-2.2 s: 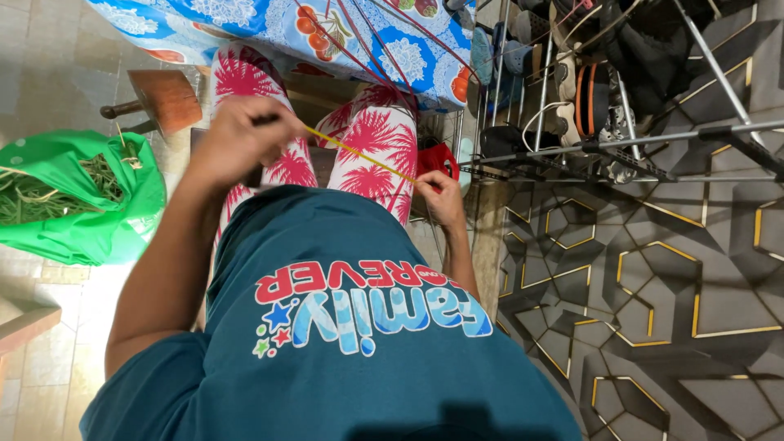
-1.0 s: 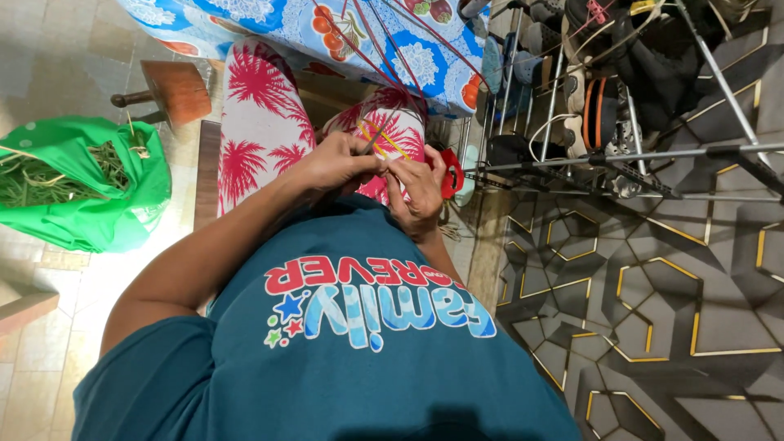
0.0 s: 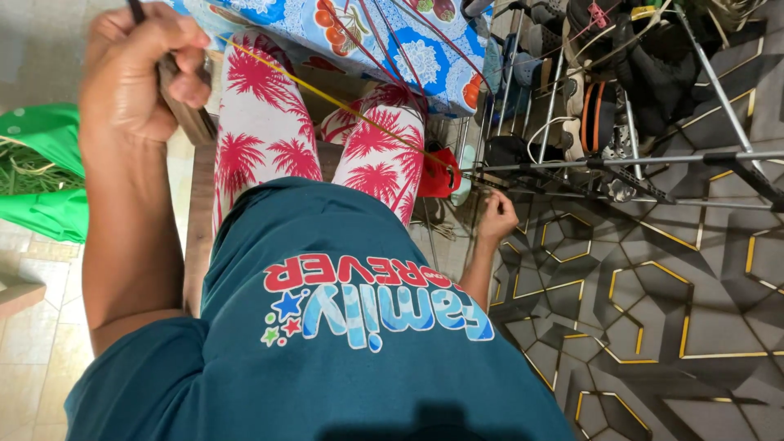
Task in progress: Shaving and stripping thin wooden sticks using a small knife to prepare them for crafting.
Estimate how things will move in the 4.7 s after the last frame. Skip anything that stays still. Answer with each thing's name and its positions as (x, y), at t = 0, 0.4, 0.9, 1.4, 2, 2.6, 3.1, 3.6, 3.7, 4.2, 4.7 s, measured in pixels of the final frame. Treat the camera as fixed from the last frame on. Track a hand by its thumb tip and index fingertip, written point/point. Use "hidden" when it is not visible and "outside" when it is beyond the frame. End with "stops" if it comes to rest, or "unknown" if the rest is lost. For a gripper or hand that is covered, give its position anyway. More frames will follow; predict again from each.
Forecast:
small knife with wooden handle: (169, 71) (348, 142) (368, 168) (330, 142) (302, 118) (334, 139) (306, 135) (349, 162) (350, 164) (345, 152) (337, 145)
thin yellow strip: (355, 114) (400, 186) (402, 184) (384, 166) (372, 151) (379, 171) (377, 181) (367, 179) (370, 181) (355, 180) (366, 174)
left hand: (203, 30)/(196, 43) (355, 163)/(351, 167) (373, 188)/(366, 185) (349, 166)/(340, 170) (326, 140)/(320, 145) (343, 168)/(333, 170) (314, 165)/(306, 162) (350, 182)/(342, 180) (351, 183)/(342, 182) (345, 175)/(336, 172) (344, 168)/(338, 167)
right hand: (495, 195)/(493, 188) (429, 174)/(433, 158) (377, 188)/(378, 181) (414, 174)/(412, 172) (434, 179)/(439, 165) (406, 186)/(406, 185) (444, 199)/(448, 194) (351, 189)/(351, 184) (351, 187)/(352, 183) (357, 190)/(358, 189) (368, 185)/(369, 183)

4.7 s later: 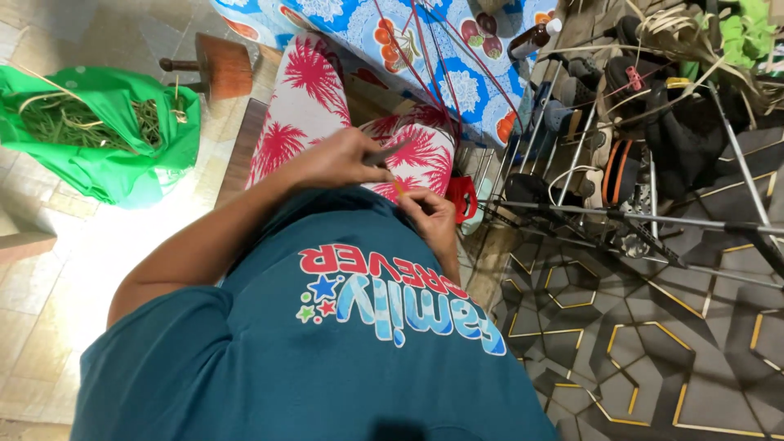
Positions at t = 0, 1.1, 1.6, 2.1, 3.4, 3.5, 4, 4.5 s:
small knife with wooden handle: (379, 156) hidden hidden hidden (296, 49) (353, 128) (365, 106) (212, 40)
thin yellow strip: (399, 187) (395, 196) (410, 191) (415, 200) (416, 189) (413, 191) (408, 195) (406, 197)
right hand: (399, 198)/(400, 197) (399, 203)/(400, 197) (413, 199)/(413, 190) (420, 197)/(420, 191) (426, 179)/(427, 174) (422, 179)/(423, 172) (413, 183)/(415, 177) (412, 183)/(411, 178)

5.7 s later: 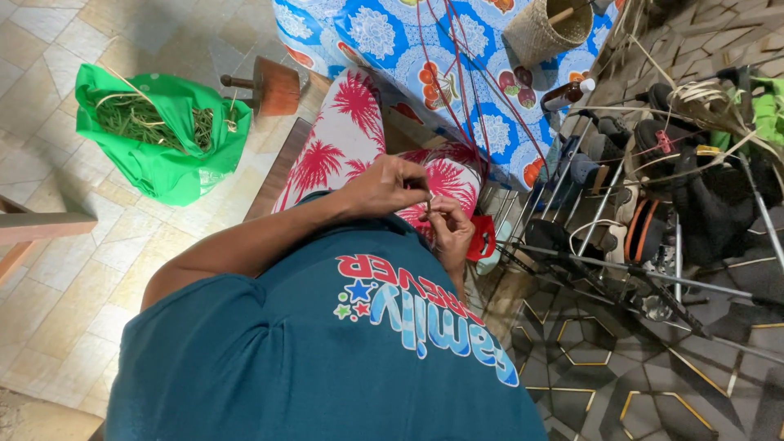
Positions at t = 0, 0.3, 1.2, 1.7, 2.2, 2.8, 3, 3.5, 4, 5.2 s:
small knife with wooden handle: (414, 183) (390, 132) (417, 164) (423, 185) (333, 81) (416, 187) (412, 192) (417, 199) (411, 159) (416, 215)
thin yellow strip: (429, 206) (424, 184) (444, 197) (439, 214) (445, 161) (441, 207) (430, 209) (433, 215) (432, 194) (428, 224)
left hand: (424, 197)/(427, 199) (416, 150)/(415, 153) (437, 188)/(434, 180) (440, 208)/(439, 203) (372, 85)/(367, 86) (430, 207)/(432, 201) (426, 208)/(430, 203) (431, 214)/(432, 206) (417, 177)/(424, 159) (415, 225)/(413, 214)
right hand: (429, 210)/(431, 208) (430, 212)/(432, 210) (454, 216)/(454, 200) (438, 217)/(437, 199) (526, 251)/(527, 247) (446, 225)/(452, 207) (425, 223)/(426, 208) (428, 224)/(424, 224) (434, 220)/(435, 216) (422, 226)/(424, 227)

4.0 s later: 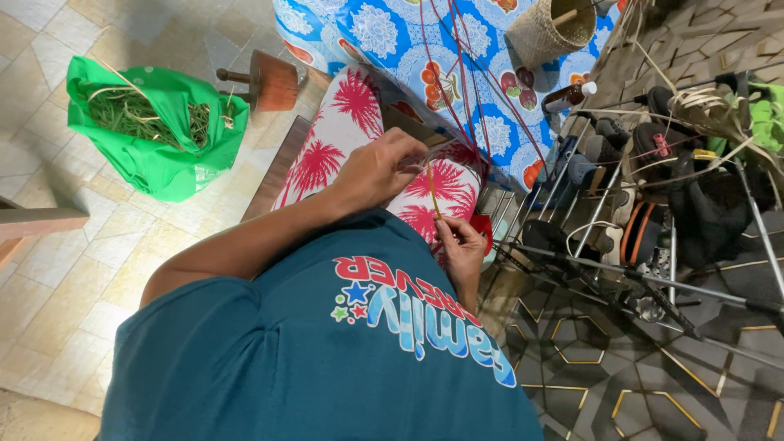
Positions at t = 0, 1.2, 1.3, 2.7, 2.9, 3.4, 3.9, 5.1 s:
small knife with wooden handle: (414, 160) (417, 217) (417, 216) (447, 201) (444, 196) (445, 201) (426, 189) (427, 221)
thin yellow strip: (434, 196) (429, 225) (428, 226) (462, 210) (465, 196) (452, 219) (444, 210) (439, 230)
left hand: (420, 178)/(427, 161) (416, 226)/(414, 215) (416, 226)/(413, 215) (456, 225)/(460, 218) (458, 220)/(455, 208) (450, 220)/(449, 214) (438, 200)/(435, 196) (424, 228)/(426, 225)
right hand: (436, 222)/(436, 218) (423, 227)/(425, 228) (425, 229)/(427, 232) (457, 222)/(457, 220) (452, 220)/(450, 220) (450, 221)/(446, 227) (449, 227)/(445, 233) (428, 232)/(428, 231)

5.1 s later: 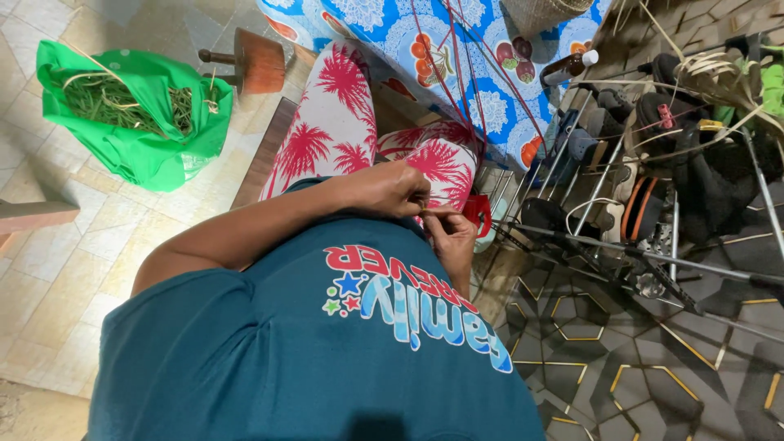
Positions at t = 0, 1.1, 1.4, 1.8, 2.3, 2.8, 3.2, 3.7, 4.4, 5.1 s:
small knife with wooden handle: (421, 203) (400, 167) (418, 192) (436, 198) (442, 204) (428, 160) (427, 181) (427, 199) (426, 193) (410, 159)
thin yellow strip: (434, 212) (474, 201) (433, 194) (428, 191) (427, 195) (429, 184) (442, 187) (420, 213) (425, 214) (432, 203)
left hand: (419, 211)/(421, 207) (423, 181)/(386, 184) (416, 188)/(407, 194) (430, 211)/(418, 201) (438, 214)/(418, 221) (434, 166)/(404, 185) (399, 108)/(384, 132) (414, 218)/(410, 206) (417, 209)/(413, 198) (409, 179)/(406, 170)
right hand: (422, 215)/(422, 214) (470, 212)/(462, 210) (441, 208)/(436, 208) (436, 210)/(433, 209) (431, 212)/(430, 219) (436, 215)/(432, 218) (446, 221)/(445, 220) (420, 215)/(422, 211) (427, 217)/(429, 218) (449, 232)/(450, 235)

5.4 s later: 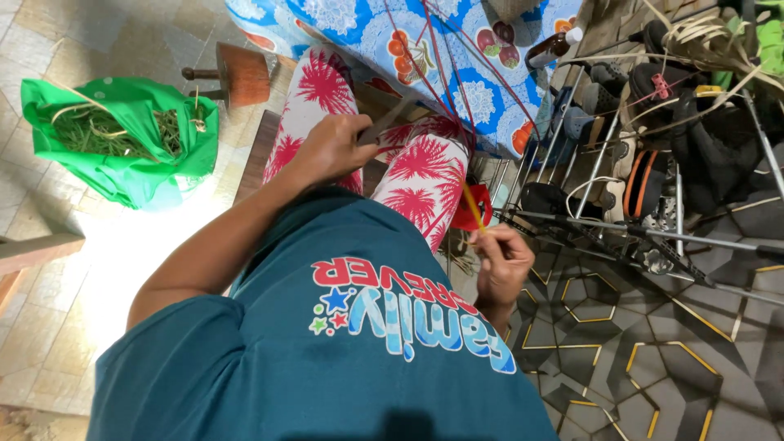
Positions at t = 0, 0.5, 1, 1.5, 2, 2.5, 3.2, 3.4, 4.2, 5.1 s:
small knife with wooden handle: (374, 131) (423, 195) (414, 181) (377, 126) (415, 188) (415, 195) (347, 106) (388, 158) (410, 182) (412, 192)
thin yellow strip: (472, 205) (428, 207) (430, 201) (418, 178) (414, 208) (417, 213) (417, 171) (436, 184) (426, 205) (402, 177)
left hand: (380, 158)/(375, 145) (422, 216)/(426, 200) (404, 202)/(411, 184) (365, 160)/(367, 144) (412, 210)/(414, 196) (406, 214)/(411, 200) (343, 139)/(341, 123) (383, 183)/(387, 165) (407, 208)/(407, 201) (424, 212)/(402, 214)
right hand: (477, 230)/(476, 238) (431, 212)/(430, 212) (439, 208)/(439, 206) (469, 226)/(470, 217) (422, 215)/(420, 207) (424, 217)/(426, 216) (499, 236)/(501, 234) (481, 222)/(490, 207) (424, 214)/(424, 213) (418, 217)/(417, 210)

